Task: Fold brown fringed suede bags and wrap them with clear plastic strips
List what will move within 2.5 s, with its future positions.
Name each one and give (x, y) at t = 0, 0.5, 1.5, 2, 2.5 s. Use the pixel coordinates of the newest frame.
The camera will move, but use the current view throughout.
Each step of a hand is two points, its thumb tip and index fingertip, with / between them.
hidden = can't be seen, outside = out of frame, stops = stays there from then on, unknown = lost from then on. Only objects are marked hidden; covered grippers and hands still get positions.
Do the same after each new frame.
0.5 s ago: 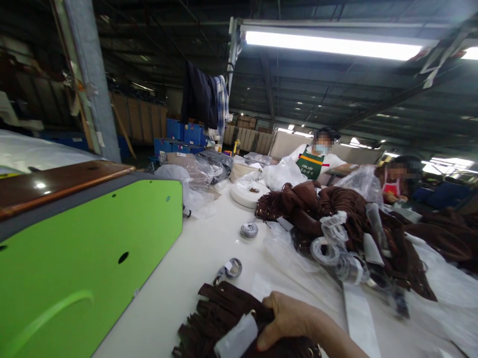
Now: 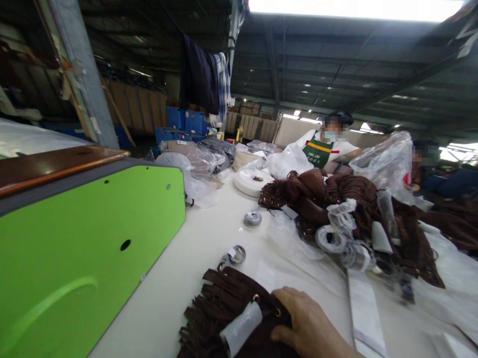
brown fringed suede bag: (235, 320) (230, 330) (249, 299) (236, 298) (236, 295)
clear plastic wrapping strip: hidden hidden hidden (271, 283) (266, 274)
right hand: (276, 335)/(273, 313) (284, 324)/(273, 327) (286, 313)/(271, 300) (282, 287)/(275, 288) (272, 270)/(275, 269)

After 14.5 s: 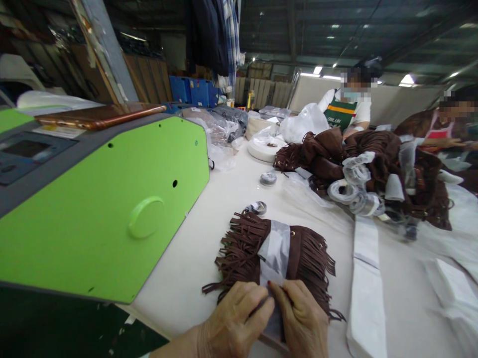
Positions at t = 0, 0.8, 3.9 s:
brown fringed suede bag: (274, 264) (277, 263) (267, 241)
clear plastic wrapping strip: (274, 261) (276, 257) (265, 239)
left hand: (261, 322)/(274, 304) (273, 324)/(276, 297) unknown
right hand: (275, 287)/(275, 296) (276, 284)/(275, 289) outside

